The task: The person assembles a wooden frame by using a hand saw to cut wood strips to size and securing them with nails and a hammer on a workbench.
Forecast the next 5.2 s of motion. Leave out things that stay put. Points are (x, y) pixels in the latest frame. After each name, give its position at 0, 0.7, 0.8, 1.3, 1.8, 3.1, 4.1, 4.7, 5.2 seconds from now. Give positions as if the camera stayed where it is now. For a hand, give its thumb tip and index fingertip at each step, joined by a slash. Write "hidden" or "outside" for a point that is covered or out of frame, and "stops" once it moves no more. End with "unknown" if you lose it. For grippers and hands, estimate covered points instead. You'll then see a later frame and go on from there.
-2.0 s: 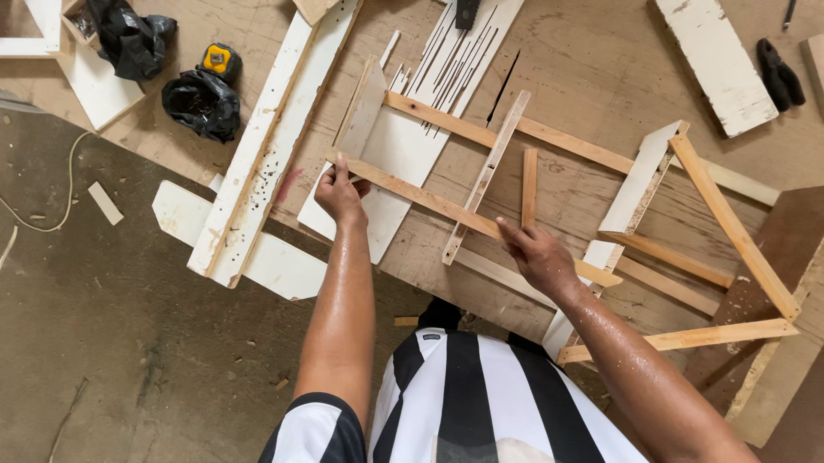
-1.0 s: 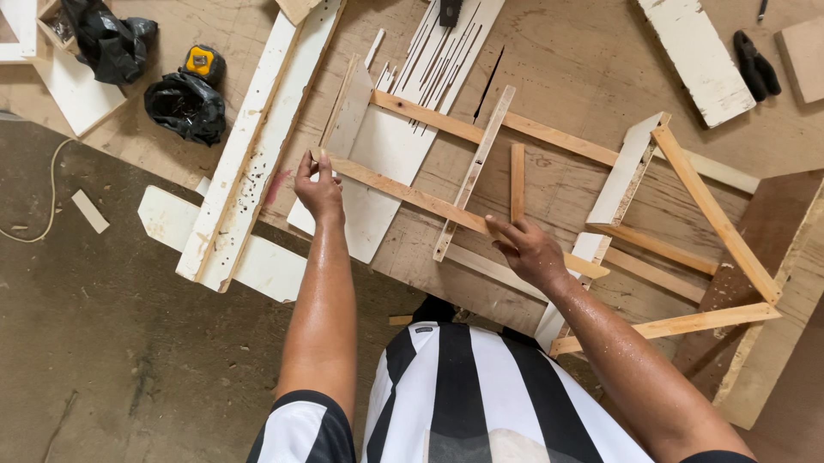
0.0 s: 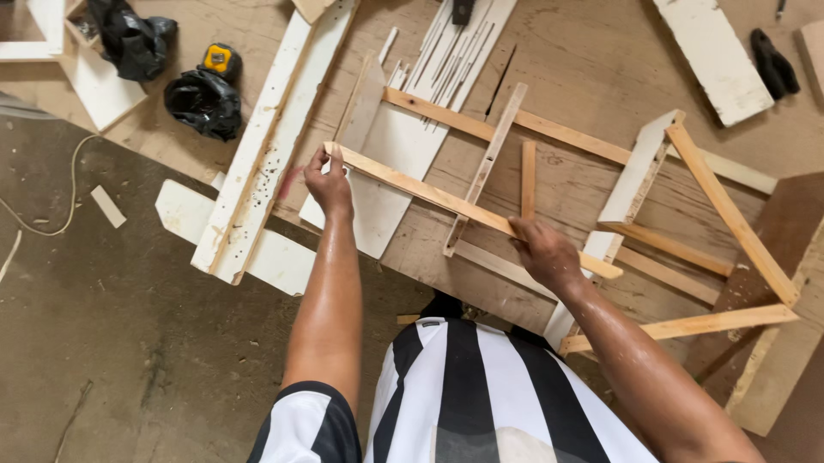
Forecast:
long wood strip with pointed ends: (470, 210) (471, 211) (471, 212) (467, 216) (466, 215) (471, 214) (480, 223) (487, 225) (518, 224)
left hand: (336, 148)/(327, 145) (335, 147)/(332, 148) (334, 146)/(329, 144) (326, 147)/(330, 150) (325, 146)/(335, 151) (333, 145)/(339, 147) (449, 200)/(452, 212) (466, 213)/(461, 226) (491, 208)/(488, 217)
right hand: (511, 242)/(514, 224) (518, 234)/(514, 217) (518, 248)/(526, 216) (517, 256)/(515, 229) (514, 253)/(512, 227) (523, 254)/(521, 227) (584, 285)/(606, 267) (601, 288)/(612, 275) (634, 293)/(646, 278)

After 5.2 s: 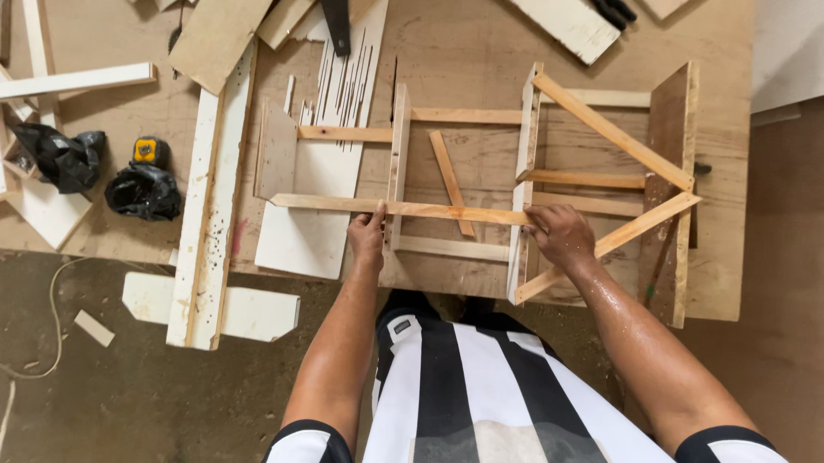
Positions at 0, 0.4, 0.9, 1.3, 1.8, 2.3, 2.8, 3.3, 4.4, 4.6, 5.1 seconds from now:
long wood strip with pointed ends: (409, 210) (419, 205) (414, 197) (412, 197) (410, 198) (413, 199) (409, 200) (399, 197) stops
left hand: (382, 205)/(386, 213) (395, 200)/(399, 209) (393, 190)/(396, 204) (391, 190)/(396, 204) (390, 190)/(394, 207) (391, 192)/(395, 209) (375, 194)/(383, 207) (374, 190)/(379, 202) (382, 189)/(384, 197) (382, 189)/(385, 198) (375, 189)/(375, 194)
right hand: (526, 229)/(531, 213) (539, 221)/(552, 206) (531, 215)/(538, 198) (530, 217)/(536, 199) (525, 217)/(533, 201) (529, 219)/(537, 196) (535, 212)/(542, 199) (533, 212)/(540, 205) (535, 207)/(536, 199) (534, 209)/(535, 201) (524, 201)/(533, 190)

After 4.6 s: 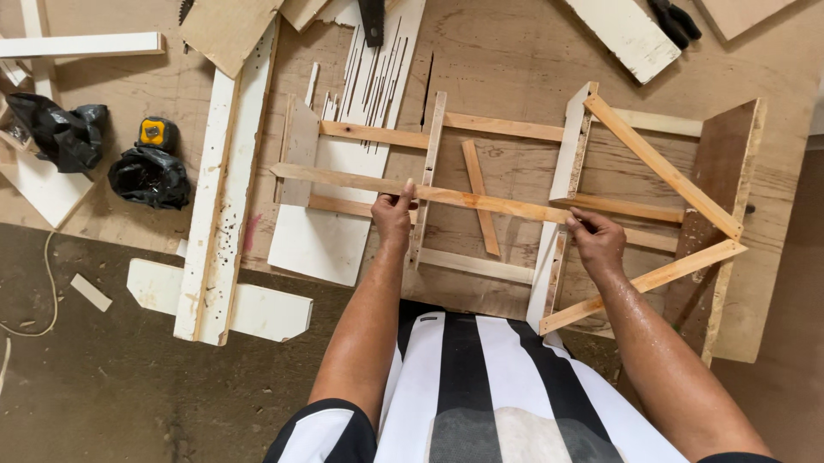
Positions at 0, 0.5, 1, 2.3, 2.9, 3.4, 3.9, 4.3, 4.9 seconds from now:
long wood strip with pointed ends: (426, 194) (421, 192) (424, 207) (426, 209) (477, 207) (477, 207) (477, 207) (518, 217) (475, 215)
hand saw with green handle: (372, 21) (372, 21) (372, 21) outside (627, 196) (783, 239) (751, 269) (710, 256) (708, 262)
left hand: (410, 183)/(412, 191) (404, 182)/(402, 187) (402, 206)/(390, 200) (419, 213)/(403, 195) (493, 165)/(486, 129) (658, 291)/(641, 267) (704, 332)/(675, 306) (516, 213)/(499, 197) (476, 222)/(454, 223)
right hand: (570, 221)/(572, 211) (561, 212)/(572, 201) (396, 128)/(403, 116) (422, 40)/(424, 37) (818, 269)/(771, 261) (619, 354)/(649, 322) (634, 348)/(666, 343) (643, 342)/(659, 347) (640, 336)/(657, 342)

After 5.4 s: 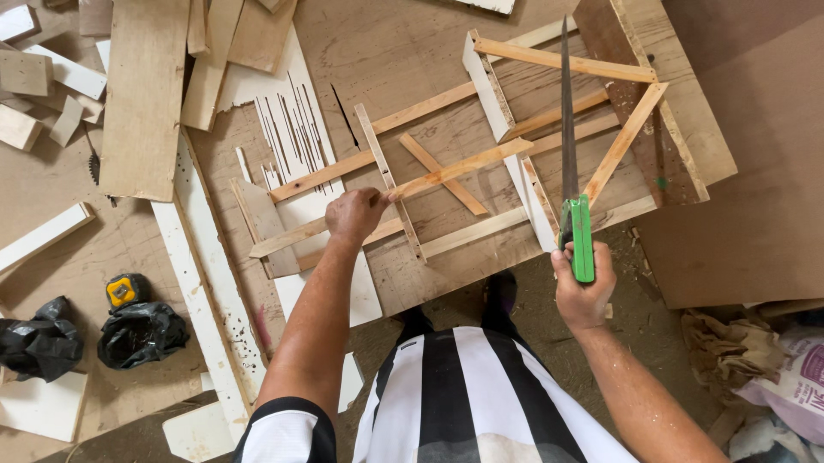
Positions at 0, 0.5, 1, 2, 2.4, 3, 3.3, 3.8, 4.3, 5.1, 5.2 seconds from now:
long wood strip with pointed ends: (395, 194) (391, 198) (392, 196) (390, 199) (391, 199) (501, 278) (537, 325) (649, 309) (759, 339) outside outside
hand saw with green handle: (570, 161) (468, 204) (414, 227) (394, 216) (396, 213) (585, 266) (618, 325) (743, 321) outside outside outside
left hand: (397, 199)/(379, 205) (380, 199)/(371, 211) (374, 200)/(369, 207) (382, 195)/(374, 212) (381, 196)/(374, 212) (482, 282)/(471, 290) (525, 338)/(518, 350) (638, 319)/(625, 323) (749, 332)/(735, 335) (808, 307)/(790, 310) (805, 303)/(789, 306)
right hand: (557, 254)/(571, 250) (507, 271)/(509, 268) (454, 292)/(458, 289) (420, 272)/(426, 277) (422, 269)/(427, 270) (628, 382)/(633, 386) (672, 417)/(677, 419) (800, 408)/(801, 410) outside outside outside

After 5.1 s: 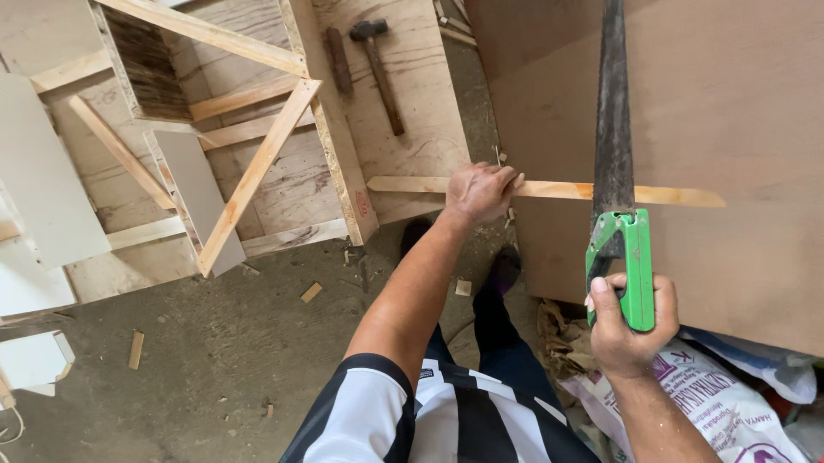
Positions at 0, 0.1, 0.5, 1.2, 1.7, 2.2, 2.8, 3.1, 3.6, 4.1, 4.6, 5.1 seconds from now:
long wood strip with pointed ends: (541, 189) (540, 180) (500, 162) (472, 154) (470, 153) (473, 155) (476, 150) (476, 151) (476, 155) (480, 155) stops
hand saw with green handle: (614, 167) (611, 162) (533, 160) (480, 177) (474, 177) (473, 176) (476, 175) (476, 178) (470, 194) (478, 174) (474, 171) (479, 156)
left hand: (518, 177)/(509, 182) (516, 172)/(508, 177) (475, 164)/(471, 158) (453, 154)/(441, 152) (449, 152)/(439, 152) (445, 141)/(438, 144) (441, 114)/(423, 85) (442, 116)/(424, 86) (442, 118)/(423, 88) (441, 120)/(423, 89) (443, 122)/(424, 91) (445, 128)/(427, 97)
right hand: (599, 281)/(623, 284) (598, 275)/(619, 278) (542, 260)/(552, 259) (496, 255)/(503, 256) (491, 254)/(498, 256) (491, 253)/(498, 255) (493, 250)/(500, 252) (490, 249)/(499, 249) (472, 258)/(484, 261) (482, 221)/(492, 226) (479, 225)/(485, 223) (478, 202)/(488, 207)

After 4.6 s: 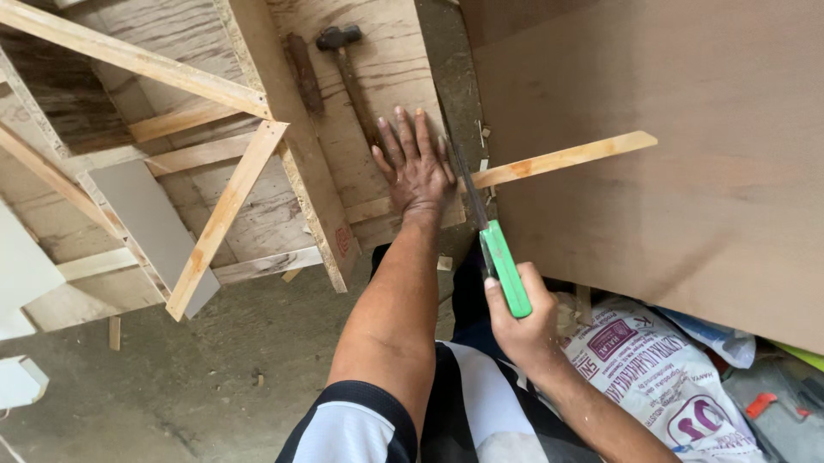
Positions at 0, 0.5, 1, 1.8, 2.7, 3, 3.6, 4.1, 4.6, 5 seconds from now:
hand saw with green handle: (482, 219) (485, 198) (476, 178) (483, 201) (484, 197) (481, 190) (482, 200) (474, 192) stops
right hand: (492, 278)/(498, 275) (488, 248)/(498, 253) (472, 219)/(482, 223) (486, 251)/(495, 255) (490, 248)/(499, 252) (484, 237)/(493, 239) (484, 251)/(492, 251) (476, 247)/(483, 243) (474, 233)/(481, 233) (475, 242)/(482, 238)

